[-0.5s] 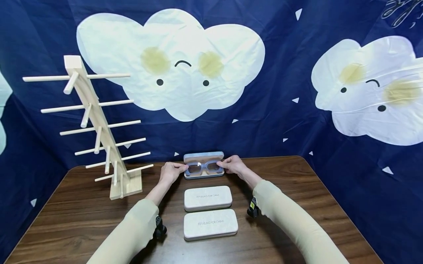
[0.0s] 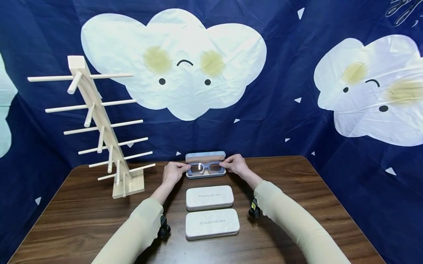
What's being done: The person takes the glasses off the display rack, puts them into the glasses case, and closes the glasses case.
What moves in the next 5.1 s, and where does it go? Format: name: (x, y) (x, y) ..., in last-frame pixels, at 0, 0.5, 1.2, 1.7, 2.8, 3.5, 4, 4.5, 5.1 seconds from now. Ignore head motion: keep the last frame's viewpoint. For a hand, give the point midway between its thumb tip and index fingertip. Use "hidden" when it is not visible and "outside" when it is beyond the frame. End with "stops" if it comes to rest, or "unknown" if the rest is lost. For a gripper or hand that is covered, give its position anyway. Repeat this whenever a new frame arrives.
right hand: (215, 166) (218, 164) (217, 155) (215, 156) (217, 162) (217, 164) (216, 167) (216, 167) (217, 170)

